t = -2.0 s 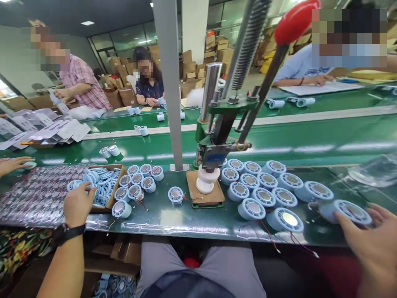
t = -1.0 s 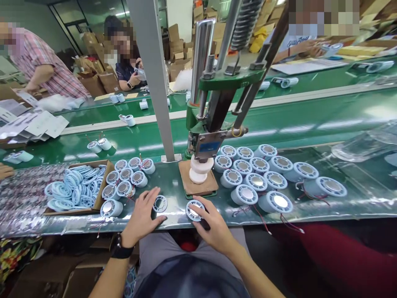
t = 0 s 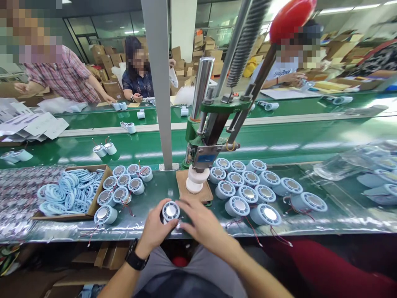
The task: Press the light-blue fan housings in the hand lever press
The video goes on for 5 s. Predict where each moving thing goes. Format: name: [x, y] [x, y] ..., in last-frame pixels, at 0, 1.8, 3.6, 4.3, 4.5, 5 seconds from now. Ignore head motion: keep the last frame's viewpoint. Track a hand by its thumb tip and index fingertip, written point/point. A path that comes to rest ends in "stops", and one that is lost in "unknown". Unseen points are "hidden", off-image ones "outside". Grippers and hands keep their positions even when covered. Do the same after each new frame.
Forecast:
light-blue fan housing: [171, 213] [293, 207] stops
light-blue fan housing: [105, 215] [144, 211] [164, 188] [170, 214] stops
light-blue ring cover: hidden hidden [150, 219] [152, 213] [171, 211] [170, 211]
left hand: [174, 217]/[171, 200] [156, 233]/[152, 211] [150, 223]/[152, 210] [156, 218]/[148, 199] [169, 220]/[167, 198] [169, 219]/[170, 197]
right hand: [185, 215]/[176, 197] [252, 104]/[261, 65] [284, 204]/[292, 192] [168, 218]/[167, 202] [170, 218]/[171, 202] [173, 217]/[175, 199]

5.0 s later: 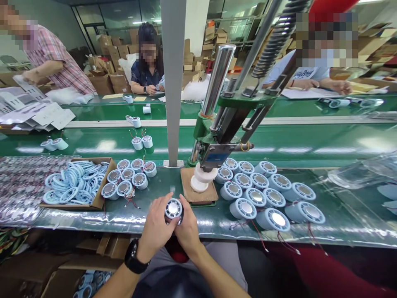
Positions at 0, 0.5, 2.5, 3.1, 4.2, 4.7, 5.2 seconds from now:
press lever with red knob: [329, 8] [329, 8] outside outside outside stops
light-blue fan housing: [174, 211] [173, 211] [203, 180] [203, 180] [214, 201] [324, 214] [331, 217]
light-blue fan housing: hidden hidden hidden [147, 140] [153, 187] stops
left hand: [172, 216]/[174, 195] [171, 215]/[175, 195] [163, 144]/[164, 133] [147, 147]/[148, 135] unknown

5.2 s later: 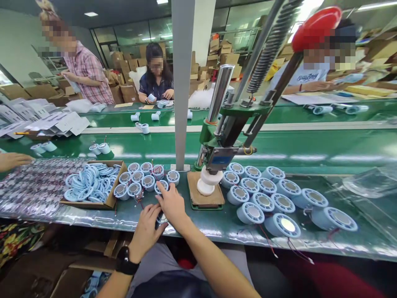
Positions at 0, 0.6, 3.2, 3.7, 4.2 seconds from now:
light-blue fan housing: [161, 187] [200, 222] [207, 187] [214, 182] hidden
light-blue ring cover: [161, 216] [165, 207] hidden hidden hidden
light-blue ring cover: hidden hidden hidden [157, 203] [165, 211]
left hand: [163, 219]/[165, 207] [166, 214]/[165, 198] [119, 166]/[123, 163] [148, 200]/[152, 198] [162, 217]/[168, 201]
right hand: [157, 195]/[156, 181] [196, 229]/[196, 216] [253, 168]/[278, 148] [206, 184]/[221, 173] unknown

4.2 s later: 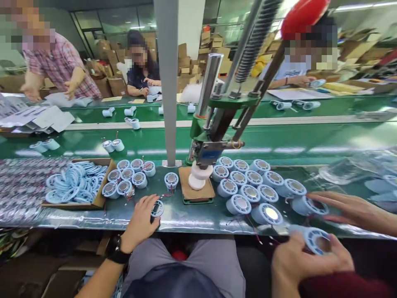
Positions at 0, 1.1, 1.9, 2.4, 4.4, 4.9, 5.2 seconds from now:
press lever with red knob: [305, 15] [305, 15] [305, 15] [305, 15] [363, 30] [282, 24] [298, 24]
light-blue fan housing: [171, 180] [166, 200] [170, 211] [170, 210] [201, 178] stops
light-blue fan housing: hidden hidden hidden hidden hidden [163, 183] [163, 198]
light-blue ring cover: [157, 209] [145, 211] [170, 208] [170, 207] hidden hidden hidden
left hand: [154, 215]/[159, 198] [149, 215]/[138, 200] [169, 215]/[161, 193] [169, 213]/[161, 192] unknown

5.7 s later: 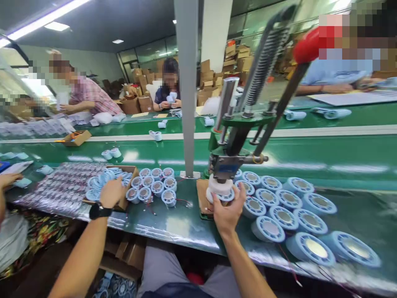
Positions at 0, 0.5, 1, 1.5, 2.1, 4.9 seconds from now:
light-blue fan housing: [223, 194] outside [377, 240] [377, 240] [377, 240] hidden
light-blue fan housing: [169, 197] [169, 197] [169, 197] [192, 220] [187, 220] [213, 195]
light-blue ring cover: hidden [126, 177] [170, 219] [172, 218] [187, 218] hidden
left hand: [125, 185]/[126, 182] [130, 180]/[131, 173] [170, 228]/[171, 213] [173, 226]/[171, 206] [185, 226]/[187, 204] [118, 178]/[123, 174]
right hand: [211, 193]/[235, 184] outside [180, 208]/[173, 194] [193, 229]/[186, 212] [192, 229]/[195, 208] [210, 193]/[231, 180]

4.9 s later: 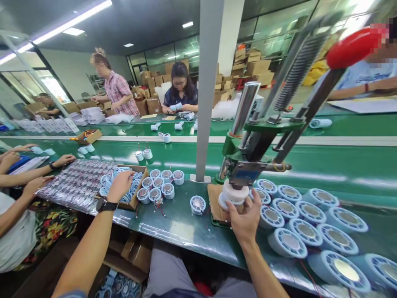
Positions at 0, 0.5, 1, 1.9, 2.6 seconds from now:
light-blue fan housing: [231, 199] outside stops
light-blue fan housing: [198, 204] [198, 204] [198, 204] [198, 221] [217, 195]
light-blue ring cover: hidden [129, 174] [183, 219] [198, 217] [218, 193]
left hand: [130, 176]/[135, 172] [132, 172]/[131, 169] [180, 212]/[185, 207] [197, 224]/[197, 203] [223, 203]/[221, 187]

